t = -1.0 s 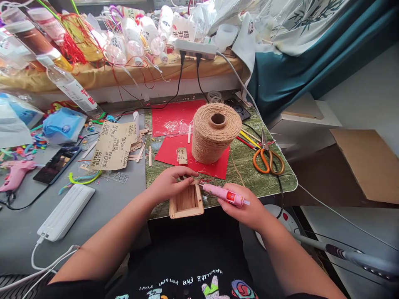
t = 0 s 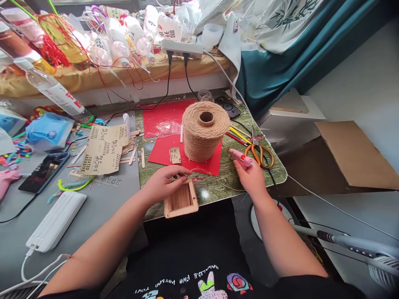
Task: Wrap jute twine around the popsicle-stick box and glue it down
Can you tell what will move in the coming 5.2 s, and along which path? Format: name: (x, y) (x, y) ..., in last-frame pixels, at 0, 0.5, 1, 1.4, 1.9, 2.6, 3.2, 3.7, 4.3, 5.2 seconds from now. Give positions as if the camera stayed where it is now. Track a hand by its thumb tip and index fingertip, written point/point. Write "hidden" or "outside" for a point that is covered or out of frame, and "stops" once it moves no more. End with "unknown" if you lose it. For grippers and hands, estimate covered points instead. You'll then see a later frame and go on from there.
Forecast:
pink hot glue gun: (235, 171) (243, 162) stops
orange-handled scissors: (257, 151) (257, 151) (257, 151) (257, 151) (257, 151) (257, 151) (257, 151) (257, 151) (255, 148) (225, 225)
loose strand of jute twine: (192, 175) (193, 175) (193, 177) stops
left hand: (186, 178)/(190, 175) (186, 178)/(192, 175) (187, 176)/(190, 174) (189, 182)/(190, 179) (187, 181)/(189, 179) (181, 187)/(187, 183) (185, 185)/(191, 181) (181, 186)/(188, 183) (180, 186)/(185, 185) (179, 185)/(184, 180)

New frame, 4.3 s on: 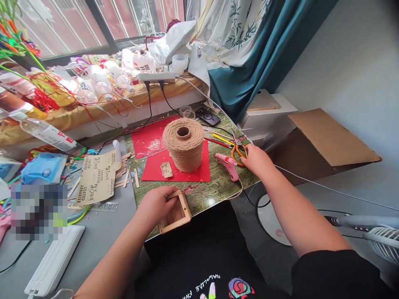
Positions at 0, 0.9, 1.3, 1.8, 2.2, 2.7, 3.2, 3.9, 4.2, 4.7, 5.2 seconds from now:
orange-handled scissors: (238, 149) (217, 227) (213, 228) (206, 226) (200, 226) (198, 227) stops
loose strand of jute twine: (188, 192) (184, 188) (182, 190) (179, 189) (174, 189) stops
right hand: (242, 159)/(244, 152) (224, 245)/(216, 235) (217, 237)/(211, 237) (206, 239)/(204, 234) (194, 240)/(197, 229) (192, 233)/(197, 224) (191, 233)/(201, 224) (192, 232)/(203, 224) (192, 231)/(202, 223) (192, 229)/(196, 223) (190, 229)/(193, 221)

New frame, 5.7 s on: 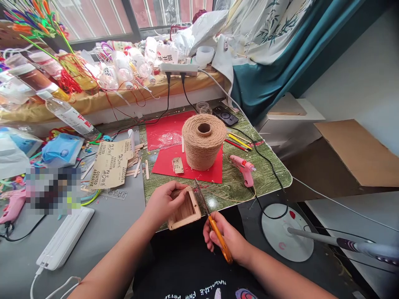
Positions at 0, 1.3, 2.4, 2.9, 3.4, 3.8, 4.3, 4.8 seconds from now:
popsicle-stick box: (184, 209) (187, 210) (185, 211) (185, 209) (178, 221) (182, 222) stops
orange-handled scissors: (213, 224) (216, 218) (225, 201) (220, 211) (212, 221) (204, 231) (213, 235) (279, 156)
left hand: (186, 193)/(186, 191) (185, 193)/(186, 190) (187, 193)/(186, 191) (187, 192)/(187, 191) (188, 197)/(189, 193) (179, 181)/(184, 173) (186, 181)/(188, 181) (176, 184)/(178, 181)
right hand: (209, 232)/(208, 227) (244, 225)/(207, 234) (257, 196)/(209, 218) (247, 229)/(198, 225) unknown

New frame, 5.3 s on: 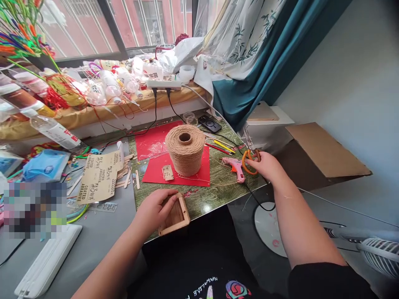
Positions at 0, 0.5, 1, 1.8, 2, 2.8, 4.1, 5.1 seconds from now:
pink hot glue gun: (235, 167) (235, 167) (235, 167) (242, 163) (244, 163) (236, 160) (229, 163) (229, 163)
orange-handled scissors: (251, 155) (253, 159) (247, 164) (251, 166) stops
loose strand of jute twine: (206, 182) (206, 182) (206, 182) (206, 182) (206, 182) (206, 182) (195, 182) (187, 191)
right hand: (246, 161)/(251, 161) (253, 166)/(258, 163) (245, 163)/(246, 159) (235, 167)/(241, 156) (237, 165)/(243, 157) (231, 160)/(235, 158) (178, 194)/(183, 194) (190, 185)/(189, 190)

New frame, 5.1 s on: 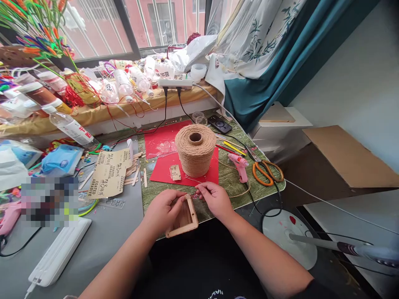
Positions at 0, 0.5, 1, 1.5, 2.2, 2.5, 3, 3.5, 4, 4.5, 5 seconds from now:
loose strand of jute twine: (196, 193) (193, 196) (188, 195) (188, 195) (188, 194) (185, 193) (217, 198) stops
left hand: (184, 198)/(187, 197) (184, 198)/(186, 198) (184, 198)/(187, 198) (185, 199)/(187, 198) (181, 196)/(186, 196) (181, 196)/(185, 198) (158, 195)/(165, 191) (160, 201)/(172, 198) stops
right hand: (199, 187)/(198, 192) (203, 194)/(198, 195) (190, 196)/(190, 194) (188, 192)/(192, 196) (190, 190)/(192, 194) (185, 192)/(191, 196) (192, 192)/(189, 188) (188, 192)/(181, 197) (184, 202)/(179, 197) stops

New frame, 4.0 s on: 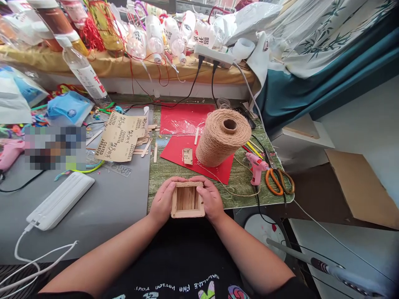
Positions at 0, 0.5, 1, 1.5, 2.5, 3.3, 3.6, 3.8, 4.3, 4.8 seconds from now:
right hand: (198, 188)/(192, 182) (200, 188)/(193, 179) (200, 188)/(190, 180) (201, 189)/(191, 179) (199, 188)/(190, 178) (199, 188)/(189, 182) (199, 189)/(190, 182) (200, 191)/(191, 182) (208, 186)/(204, 178) (251, 240)/(249, 239)

